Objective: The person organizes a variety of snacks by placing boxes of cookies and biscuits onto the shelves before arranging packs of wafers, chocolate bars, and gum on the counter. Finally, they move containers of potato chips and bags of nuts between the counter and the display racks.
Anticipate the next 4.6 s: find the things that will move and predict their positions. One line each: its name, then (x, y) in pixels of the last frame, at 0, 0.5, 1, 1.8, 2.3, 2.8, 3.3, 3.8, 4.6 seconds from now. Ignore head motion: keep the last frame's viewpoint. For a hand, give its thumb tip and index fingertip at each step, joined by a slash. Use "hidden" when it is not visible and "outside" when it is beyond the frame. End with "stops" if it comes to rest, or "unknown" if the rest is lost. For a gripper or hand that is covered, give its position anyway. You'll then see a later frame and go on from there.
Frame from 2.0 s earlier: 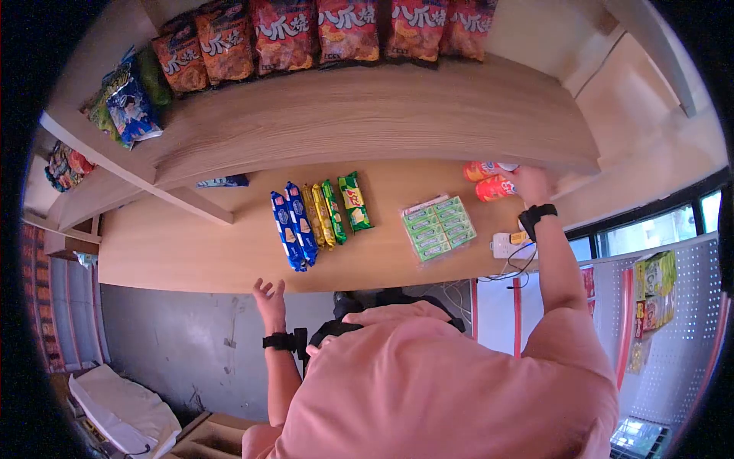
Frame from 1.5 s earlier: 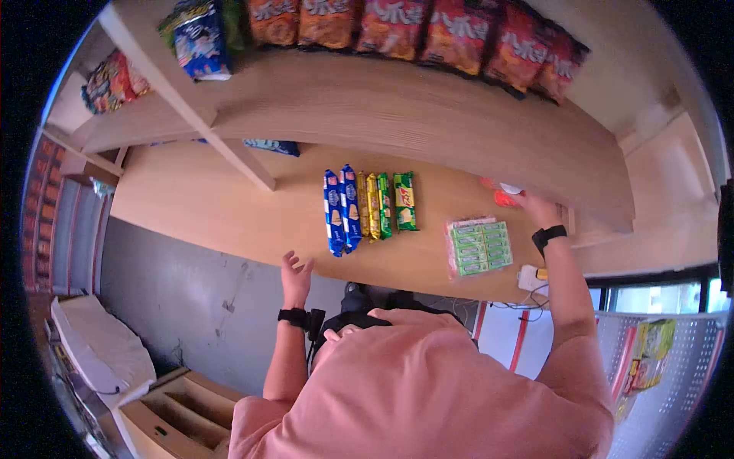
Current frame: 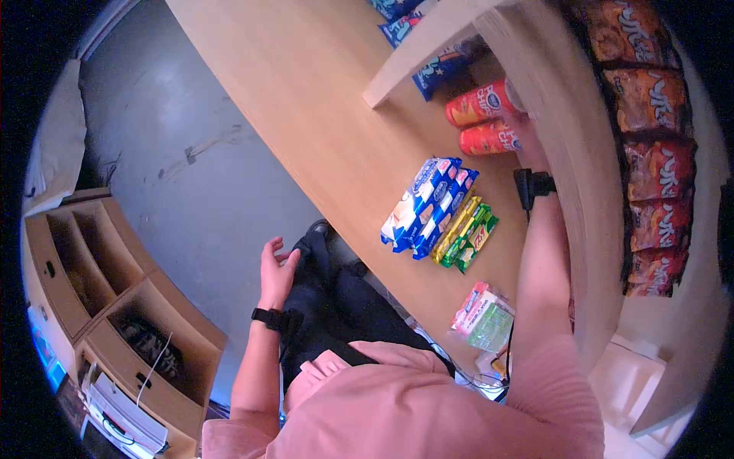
pair of red and purple potato chip cans: hidden hidden (558, 312) (558, 312) (561, 311) (549, 267) (519, 200) (526, 206) (528, 205)
left hand: (296, 252)/(279, 239) (292, 263)/(276, 250) (294, 263)/(277, 246) (363, 236)/(360, 220) (362, 209)/(361, 194) (355, 175)/(352, 171) (353, 180)/(349, 177) (355, 181)/(352, 176) (386, 198)/(377, 182)
right hand: (507, 139)/(520, 126) (511, 143)/(524, 132) (525, 189)/(542, 184) (574, 315)/(584, 307) (576, 320)/(586, 310) (568, 237)/(591, 231) (536, 175)/(566, 164) (541, 197)/(569, 176) (537, 177)/(563, 151)

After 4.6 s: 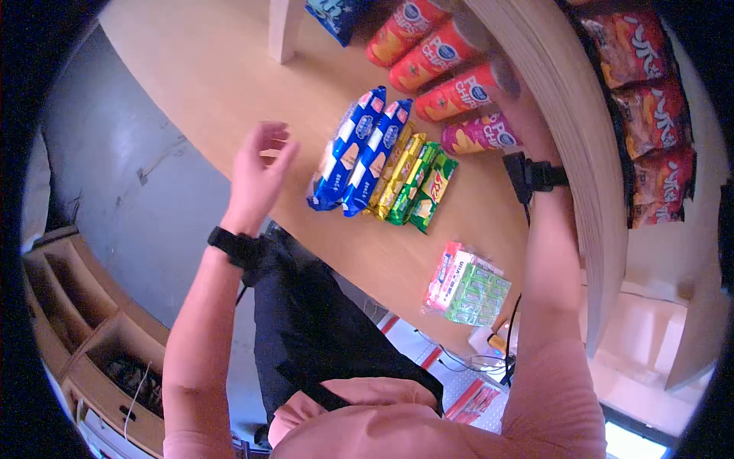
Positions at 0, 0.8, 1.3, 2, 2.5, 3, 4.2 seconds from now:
pair of red potato chip cans: (423, 45) (418, 49) (403, 60) hidden hidden hidden hidden
pair of red and purple potato chip cans: (475, 112) (464, 109) (459, 110) hidden hidden hidden hidden
pair of blue wafer packs: (360, 151) (360, 151) (360, 151) (360, 151) (345, 129) (261, 146) hidden
left hand: (291, 143)/(281, 130) (443, 3)/outside (423, 24)/(420, 14) (347, 147)/(330, 137) (321, 140)/(315, 145) (252, 178)/(282, 147) (583, 378)/(673, 290)
right hand: (484, 88)/(508, 50) (454, 51)/(483, 28) (465, 72)/(491, 61) (357, 173)/(404, 145) (317, 150)/(386, 125) (250, 273)/(370, 111) unknown

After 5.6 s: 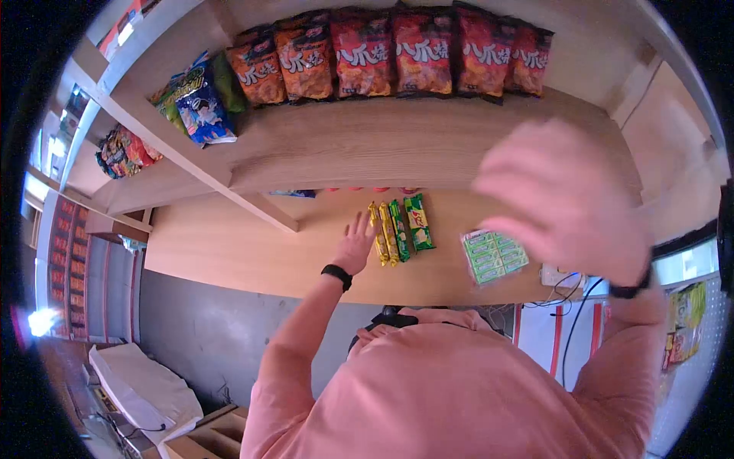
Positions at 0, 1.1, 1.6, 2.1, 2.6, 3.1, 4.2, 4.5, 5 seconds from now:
pair of yellow biscuit packs: (383, 233) (377, 261) (367, 266) (377, 268) (400, 241) outside hidden hidden hidden
pair of green biscuit packs: (411, 225) (396, 223) (381, 236) (385, 233) (562, 204) hidden outside stops
left hand: (360, 245)/(372, 222) (350, 258)/(361, 249) (342, 267)/(349, 246) (352, 271)/(355, 251) (388, 257)/(382, 227) unknown
right hand: (506, 225)/(499, 188) (397, 250)/(417, 229) (396, 251)/(397, 229) (383, 245)/(396, 231) (584, 231)/(590, 158) unknown

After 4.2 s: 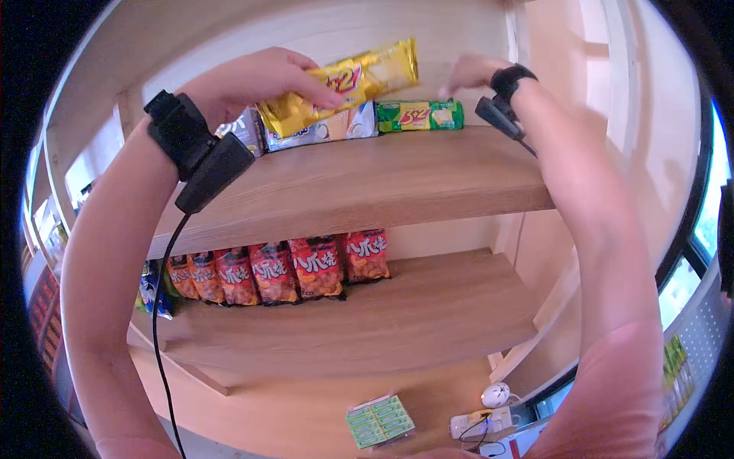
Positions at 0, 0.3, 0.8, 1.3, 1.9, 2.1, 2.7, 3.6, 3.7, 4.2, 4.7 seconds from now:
pair of yellow biscuit packs: (341, 86) (366, 99) (487, 60) (488, 112) (495, 118) (492, 117) (487, 117) hidden hidden hidden hidden
green gum multipack: (380, 421) (380, 421) (380, 421) (380, 421) (380, 421) (380, 421) (380, 421) (380, 421) (380, 421) (380, 421) (351, 432)
left hand: (336, 105)/(328, 99) (361, 119)/(345, 104) (382, 155)/(357, 107) (342, 172)/(319, 146) (345, 171)/(316, 149) (348, 176)/(321, 159) (351, 172)/(319, 154) (350, 200)/(331, 129) (313, 311)/(305, 247) (349, 429)/(340, 420) (327, 429)/(332, 427)
right hand: (442, 95)/(446, 71) (388, 78)/(373, 53) (519, 67)/(513, 51) (518, 123)/(503, 106) (523, 122)/(530, 112) (519, 123)/(526, 111) (512, 123)/(515, 108) (551, 273)/(554, 262) (514, 322)/(519, 313) (388, 425)/(409, 412) (386, 435)/(396, 420)

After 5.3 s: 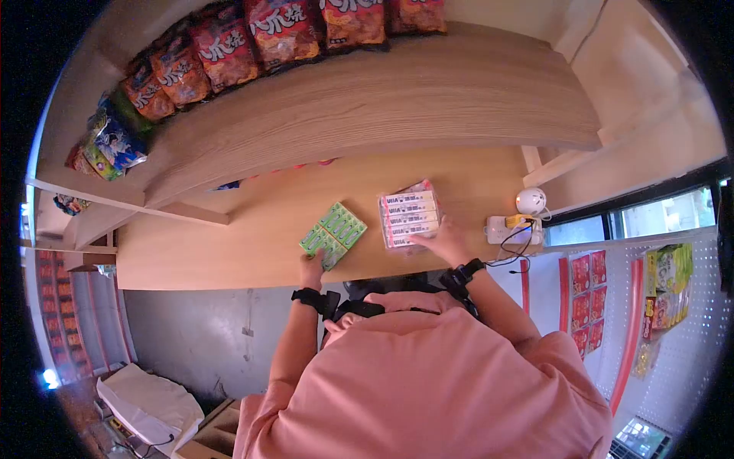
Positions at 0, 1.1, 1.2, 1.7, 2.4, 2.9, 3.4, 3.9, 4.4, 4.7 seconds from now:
white candy stick multipack: (409, 216) (323, 228) stops
pink candy stick multipack: (411, 228) (416, 220) (414, 228) (421, 229) (445, 241) (522, 280) (594, 403) (623, 445) (595, 437) (545, 458)
left hand: (321, 247)/(319, 245) (318, 249)/(320, 255) (321, 254)/(311, 258) (398, 234)/(384, 229) (407, 235)/(409, 236) (460, 270)/(464, 248) (553, 380)/(568, 347) (551, 425)/(558, 402) unknown
right hand: (410, 240)/(441, 219) (431, 250)/(437, 256) (418, 273)/(421, 282) (416, 256)/(421, 250) (446, 250)/(450, 245) (504, 312)/(508, 284) (560, 405)/(575, 380) (596, 456)/(609, 442) (581, 448)/(591, 427) (546, 454)/(558, 428)

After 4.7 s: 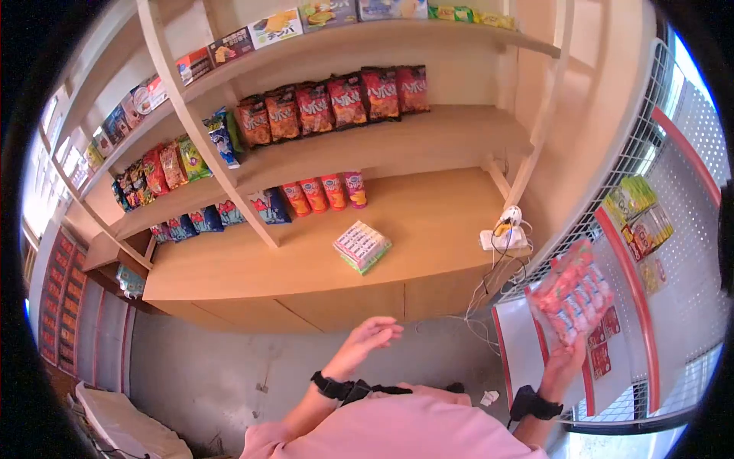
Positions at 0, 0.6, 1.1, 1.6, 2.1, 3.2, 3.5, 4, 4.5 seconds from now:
pink candy stick multipack: (571, 294) (382, 328) (344, 349) (322, 349) (329, 352) (424, 361) (437, 362) (459, 361) (492, 374)
left hand: (387, 330)/(395, 321) (357, 349)/(373, 335) (326, 370)/(341, 356) (306, 368)/(318, 356) (313, 369)/(324, 357) (402, 374)/(409, 361) (412, 375)/(421, 363) (431, 364)/(440, 352) (471, 375)/(481, 368)
right hand: (586, 335)/(582, 314) (413, 354)/(407, 338) (375, 365)/(371, 349) (371, 364)/(367, 357) (372, 368)/(370, 363) (448, 377)/(445, 373) (458, 384)/(455, 375) (481, 387)/(475, 375) (499, 401)/(497, 389)

